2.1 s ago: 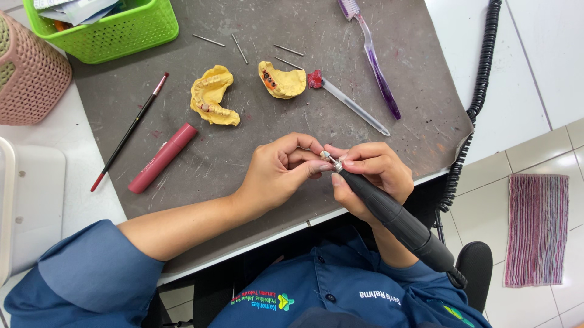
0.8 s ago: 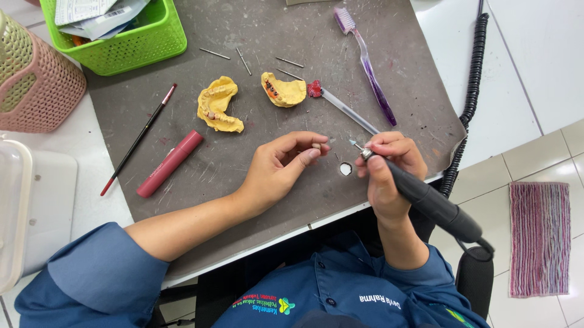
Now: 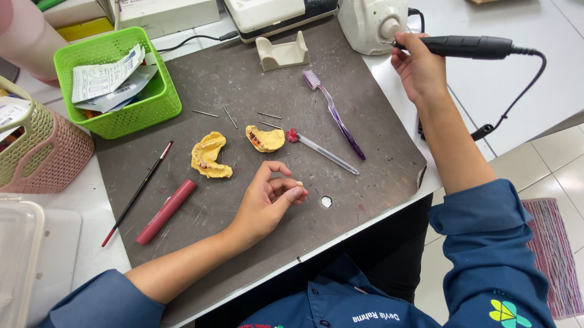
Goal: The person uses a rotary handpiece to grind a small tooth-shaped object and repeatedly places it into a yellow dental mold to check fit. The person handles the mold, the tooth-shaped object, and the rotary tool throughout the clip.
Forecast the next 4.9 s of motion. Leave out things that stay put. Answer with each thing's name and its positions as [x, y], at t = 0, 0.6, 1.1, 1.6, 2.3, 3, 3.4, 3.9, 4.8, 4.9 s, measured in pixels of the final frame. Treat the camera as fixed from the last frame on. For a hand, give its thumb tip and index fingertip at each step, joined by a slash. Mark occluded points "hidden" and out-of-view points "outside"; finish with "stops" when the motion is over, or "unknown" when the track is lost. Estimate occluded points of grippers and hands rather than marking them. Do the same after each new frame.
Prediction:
black rotary handpiece: [456, 46] [455, 44] [454, 43] [458, 32] [453, 24] [416, 74] [373, 93] [356, 89] stops
small tooth-shaped crown: [299, 184] [295, 191] [298, 191] [298, 190] [300, 190] [307, 194] [309, 187] [297, 171] hidden hidden
left hand: [297, 190]/[289, 175] [293, 198]/[288, 175] [294, 198]/[290, 176] [295, 197]/[292, 175] [296, 198]/[293, 175] [305, 201]/[301, 177] [306, 195]/[302, 172] [295, 179]/[287, 164] [258, 159]/[264, 148] [257, 159]/[263, 147]
right hand: [400, 34]/[406, 41] [400, 39]/[404, 45] [396, 42]/[397, 35] [412, 22]/[414, 30] [395, 38]/[398, 37] [403, 111]/[410, 120] [377, 124]/[397, 126] [339, 128]/[352, 122] [283, 156]/[268, 144] [283, 156]/[267, 145]

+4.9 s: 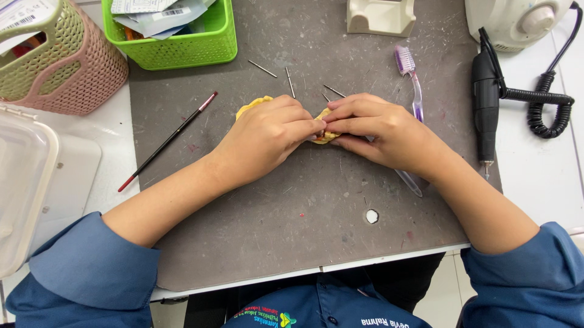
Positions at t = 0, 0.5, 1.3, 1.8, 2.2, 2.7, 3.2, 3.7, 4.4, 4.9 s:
small tooth-shaped crown: hidden hidden hidden [324, 128] [326, 130] [319, 145] [325, 145] [320, 149] stops
left hand: [309, 139]/[321, 128] [310, 139]/[319, 130] [313, 147]/[315, 133] [314, 150]/[322, 116] [317, 146]/[321, 121] [315, 160]/[310, 142] [315, 144]/[317, 124] [316, 158]/[313, 145] stops
right hand: [338, 143]/[325, 126] [337, 144]/[324, 127] [337, 144]/[325, 126] [345, 142]/[333, 123] [345, 144]/[333, 125] [363, 121]/[362, 106] [364, 134]/[355, 125] [361, 141]/[349, 126] [351, 132]/[350, 119] [349, 131]/[349, 119]

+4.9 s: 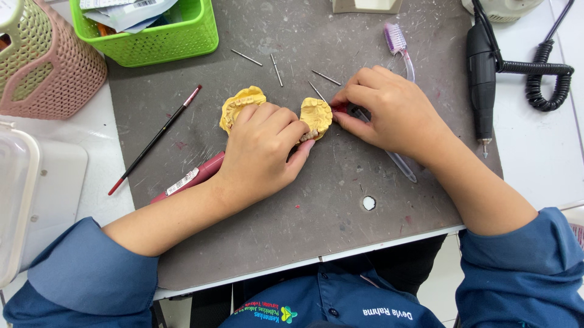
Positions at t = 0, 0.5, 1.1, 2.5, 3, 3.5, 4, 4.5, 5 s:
small tooth-shaped crown: [310, 136] [316, 132] [319, 125] hidden hidden hidden [315, 127] stops
smaller yellow dental mold with red marks: [315, 118] [320, 116] [320, 108] stops
dark blue articulating paper: hidden hidden [340, 115] [327, 122] [327, 119] [330, 128] [341, 117] [335, 116] [330, 118]
left hand: [309, 145]/[302, 136] [309, 143]/[310, 131] [318, 137]/[312, 129] [321, 136]/[312, 129] [320, 140]/[315, 130] [320, 140]/[314, 136] [319, 138]/[316, 124] [320, 138]/[312, 126] [320, 136]/[309, 129]
right hand: [340, 116]/[339, 104] [353, 119]/[347, 111] [352, 115]/[347, 100] [337, 132]/[344, 117] [333, 134]/[337, 124] [337, 138]/[343, 132] [348, 129]/[355, 123] [342, 127]/[349, 124] [337, 129]/[341, 125]

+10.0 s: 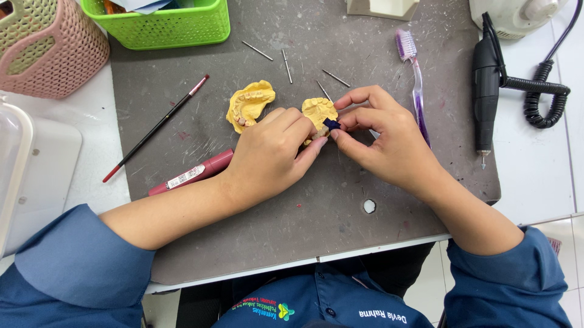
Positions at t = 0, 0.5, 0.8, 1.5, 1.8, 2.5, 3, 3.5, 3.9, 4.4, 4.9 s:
black rotary handpiece: [485, 92] [485, 92] [485, 92] [485, 92] [485, 92] [485, 92] [485, 92] [474, 76] [494, 81] outside outside
small tooth-shaped crown: [321, 131] [323, 131] [323, 132] [323, 132] [320, 131] [314, 128] [307, 117] [347, 188] [342, 160] [311, 155] [266, 155]
smaller yellow dental mold with red marks: [318, 114] [319, 113] [318, 114] [321, 113] [321, 114] [319, 116] [307, 122] [292, 46] stops
left hand: [322, 144]/[307, 140] [321, 144]/[307, 140] [320, 143]/[307, 140] [322, 144]/[311, 140] [321, 144]/[310, 142] [309, 136]/[308, 128] [301, 121]/[314, 112] [338, 192]/[348, 184] [334, 166]/[341, 159] [300, 164]/[305, 153] [264, 158]/[265, 154]
right hand: [338, 138]/[339, 130] [340, 136]/[338, 127] [340, 137]/[340, 130] [334, 139]/[339, 132] [336, 145]/[342, 137] [337, 141]/[330, 105] [329, 134]/[324, 110] [441, 109]/[468, 114] [487, 86]/[478, 91] outside outside

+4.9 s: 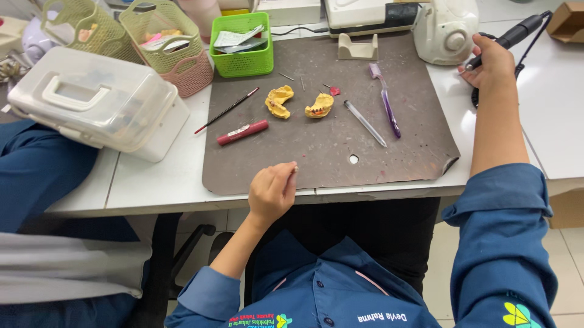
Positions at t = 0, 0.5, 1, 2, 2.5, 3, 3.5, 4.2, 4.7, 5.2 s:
black rotary handpiece: [506, 40] [472, 50] [452, 86] [391, 195] stops
small tooth-shaped crown: [296, 169] [298, 151] [300, 134] [335, 155] stops
left hand: [294, 172]/[295, 166] [300, 163]/[299, 157] [302, 140]/[300, 132] [331, 160]/[339, 155] [332, 159]/[339, 151] [332, 159]/[338, 151] stops
right hand: [473, 25]/[473, 32] [448, 10]/[450, 20] [492, 26]/[469, 42] [346, 166]/[357, 160] [346, 167]/[357, 161] stops

